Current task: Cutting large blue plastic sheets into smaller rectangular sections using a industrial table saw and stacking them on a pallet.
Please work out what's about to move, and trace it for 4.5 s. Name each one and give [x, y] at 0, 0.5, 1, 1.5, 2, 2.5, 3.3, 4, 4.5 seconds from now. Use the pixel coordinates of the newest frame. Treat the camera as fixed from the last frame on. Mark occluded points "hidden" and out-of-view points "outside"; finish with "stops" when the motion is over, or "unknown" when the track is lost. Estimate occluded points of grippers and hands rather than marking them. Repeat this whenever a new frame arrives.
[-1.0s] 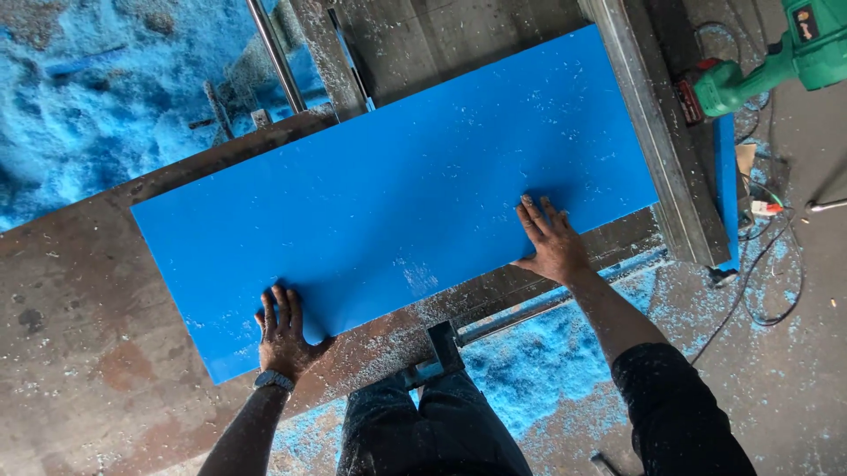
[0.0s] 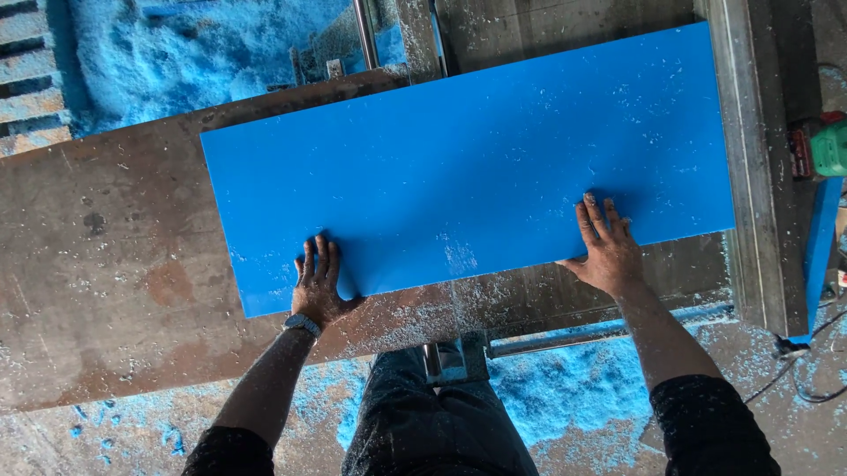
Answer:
large blue plastic sheet: [470, 172] [469, 173] [471, 172] [450, 176] [454, 178] [469, 176] stops
rusty metal sliding saw table: [165, 264] [168, 265] [170, 266] [203, 265] [198, 269] [182, 275] [188, 280] [216, 283] [192, 288]

